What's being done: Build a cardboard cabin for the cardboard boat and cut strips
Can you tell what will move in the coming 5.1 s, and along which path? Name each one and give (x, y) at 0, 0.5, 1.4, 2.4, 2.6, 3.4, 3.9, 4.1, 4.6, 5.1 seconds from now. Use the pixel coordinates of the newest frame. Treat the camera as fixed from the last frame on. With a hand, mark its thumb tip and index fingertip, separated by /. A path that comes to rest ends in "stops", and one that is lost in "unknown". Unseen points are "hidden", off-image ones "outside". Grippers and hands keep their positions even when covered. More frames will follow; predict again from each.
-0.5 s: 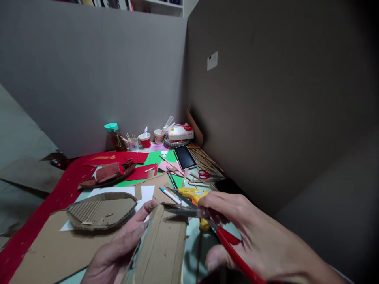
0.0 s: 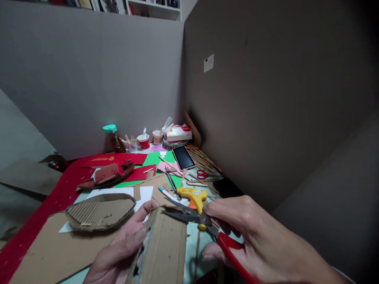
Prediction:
cardboard boat cabin: (161, 249) (162, 247) (153, 249) (160, 258) (161, 260) outside (184, 280) (184, 277) (184, 278) (184, 275)
large red-handled scissors: (213, 229) (214, 229) (215, 228) (222, 236) (222, 238) (227, 258) (232, 258) (232, 258) (231, 260) (228, 253)
left hand: (155, 221)/(158, 205) (153, 227)/(155, 207) (153, 230)/(151, 207) (157, 235)/(160, 214) (160, 235)/(162, 215) (185, 259)/(171, 201) (202, 260)/(186, 206) (203, 262)/(187, 207) (205, 264)/(190, 211) (197, 253)/(182, 204)
right hand: (200, 254)/(217, 240) (222, 228)/(228, 244) (203, 255)/(217, 240) (220, 244)/(236, 258) (231, 237)/(235, 259) (219, 282)/(229, 256) (253, 266)/(224, 243) (245, 264)/(236, 267) (252, 261)/(234, 266) (241, 253)/(230, 263)

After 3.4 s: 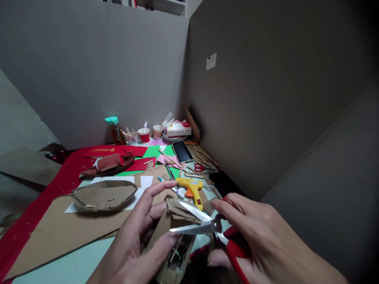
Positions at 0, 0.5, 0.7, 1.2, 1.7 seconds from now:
cardboard boat cabin: (174, 243) (181, 237) stops
left hand: (183, 219)/(172, 182) (197, 224)/(185, 186) (197, 225)/(185, 187) (198, 226)/(188, 190) (192, 219)/(181, 185)
right hand: (209, 245)/(218, 226) (237, 232)/(215, 216) (231, 231)/(224, 234) (237, 229)/(222, 233) (228, 225)/(219, 233)

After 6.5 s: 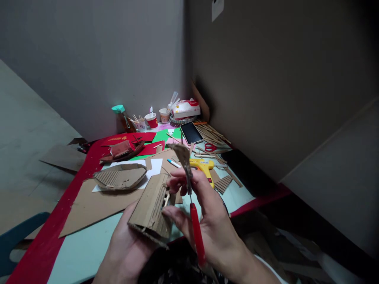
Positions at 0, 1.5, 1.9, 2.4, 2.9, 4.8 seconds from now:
cardboard boat cabin: (153, 207) (119, 212) (108, 173) (111, 176) (116, 178) (115, 177)
large red-handled scissors: (192, 201) (118, 184) (110, 156) (108, 169) (115, 167) hidden
left hand: (160, 191)/(160, 189) (112, 184)/(129, 188) (64, 173)/(76, 164) (95, 174)/(107, 165) (101, 177)/(110, 166) (126, 207)/(131, 226)
right hand: (165, 207)/(169, 175) (118, 211)/(119, 181) (108, 169)/(121, 151) (116, 177)/(116, 164) (115, 175)/(124, 166) unknown

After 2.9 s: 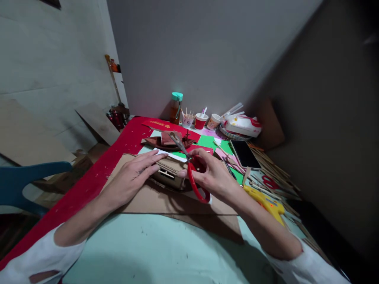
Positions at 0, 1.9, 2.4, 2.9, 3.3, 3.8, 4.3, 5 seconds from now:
large red-handled scissors: (191, 163) hidden hidden (234, 191) (217, 197) (232, 221) stops
plain cardboard boat hull: (169, 183) (169, 183) (169, 183) (169, 183) (169, 183) (174, 181) (164, 175) (164, 178)
left hand: (160, 164)/(166, 154) (196, 225)/(184, 246) (161, 230)/(163, 250) (118, 209)/(114, 230) (136, 168)/(139, 156) (150, 170)/(151, 154) (157, 168)/(159, 152) (161, 168)/(167, 154)

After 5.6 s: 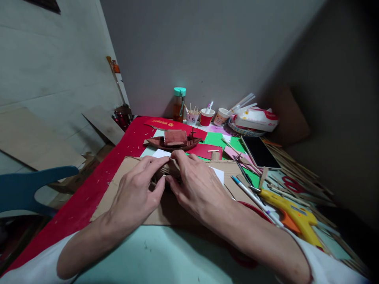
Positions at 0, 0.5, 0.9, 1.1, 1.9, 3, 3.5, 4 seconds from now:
cardboard boat cabin: (168, 170) (168, 170) (174, 174) (174, 173) (174, 183) (201, 214) (209, 218) (222, 225)
plain cardboard boat hull: (167, 185) (167, 186) (174, 189) (175, 189) (173, 197) (191, 251) (199, 258) (210, 267)
left hand: (163, 174)/(170, 159) (164, 172)/(170, 158) (165, 171)/(170, 158) (160, 169)/(162, 156) (148, 173)/(148, 177) unknown
right hand: (173, 175)/(172, 168) (175, 178)/(170, 164) (187, 187)/(187, 156) (193, 189)/(191, 157) (203, 169)/(205, 170) (215, 163)/(213, 171) unknown

